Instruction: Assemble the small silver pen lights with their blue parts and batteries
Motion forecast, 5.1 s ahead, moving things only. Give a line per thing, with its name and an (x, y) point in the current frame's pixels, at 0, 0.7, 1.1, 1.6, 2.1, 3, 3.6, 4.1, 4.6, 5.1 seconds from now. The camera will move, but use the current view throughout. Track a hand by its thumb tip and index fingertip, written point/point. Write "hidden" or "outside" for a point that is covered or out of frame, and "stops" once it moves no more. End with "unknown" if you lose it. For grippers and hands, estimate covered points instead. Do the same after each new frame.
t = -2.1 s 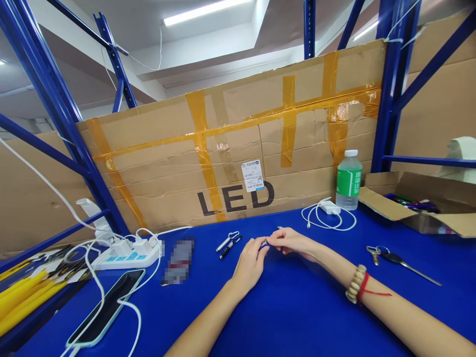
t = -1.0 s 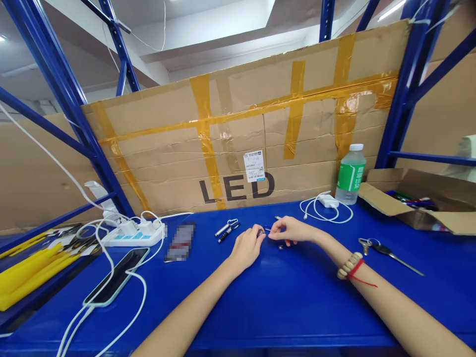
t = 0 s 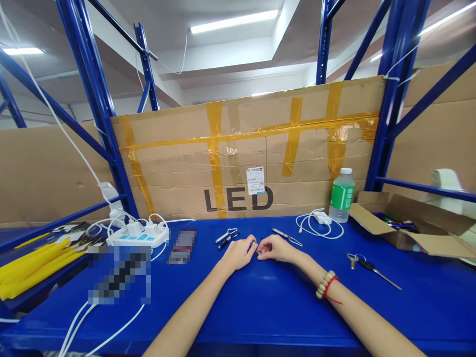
blue pen light barrel: (250, 247) (253, 248) (252, 248) (253, 249) (255, 237) (257, 240) (261, 242) (257, 236) (257, 238) (258, 241)
left hand: (256, 244)/(255, 245) (258, 246)/(258, 245) (258, 246)/(258, 245) (260, 247)/(260, 248) (255, 239)/(257, 238) (259, 241)/(260, 242) (260, 244)/(264, 241) (256, 239)/(261, 236) (256, 239)/(262, 239) (256, 242)/(261, 244)
right hand: (256, 259)/(258, 255) (262, 251)/(259, 248) (262, 249)/(258, 248) (262, 247)/(258, 250) (261, 237)/(257, 237) (261, 238)/(258, 231) (262, 242)/(268, 237) (260, 237)/(261, 233) (260, 236)/(258, 237) (260, 240)/(263, 243)

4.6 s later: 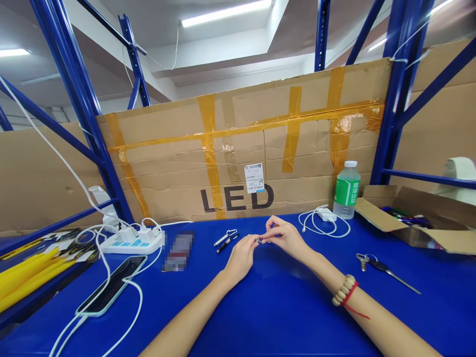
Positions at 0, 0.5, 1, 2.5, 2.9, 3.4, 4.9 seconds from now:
right hand: (261, 239)/(259, 240) (261, 244)/(265, 247) (262, 247)/(269, 249) (261, 244)/(262, 244) (262, 247)/(266, 248) (260, 241)/(267, 246) (264, 243)/(261, 239)

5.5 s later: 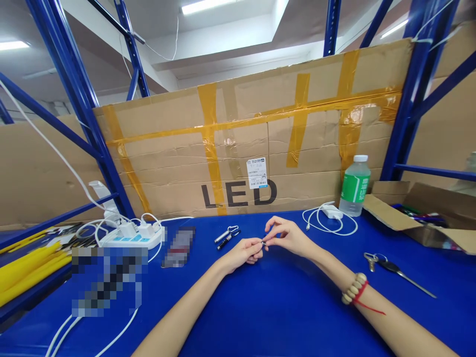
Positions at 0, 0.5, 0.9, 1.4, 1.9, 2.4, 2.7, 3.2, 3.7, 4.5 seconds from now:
left hand: (266, 243)/(265, 251) (267, 250)/(266, 259) (270, 253)/(266, 258) (265, 249)/(266, 251) (266, 249)/(268, 249) (266, 243)/(270, 243) (264, 240)/(268, 241) (260, 238)/(265, 240) (265, 240)/(267, 245) (265, 243)/(266, 244)
right hand: (264, 243)/(262, 240) (262, 251)/(263, 249) (263, 252)/(266, 250) (261, 246)/(268, 250) (261, 243)/(271, 248) (261, 236)/(269, 243) (262, 234)/(266, 241) (264, 236)/(260, 234) (267, 237)/(262, 236) (267, 232)/(268, 234)

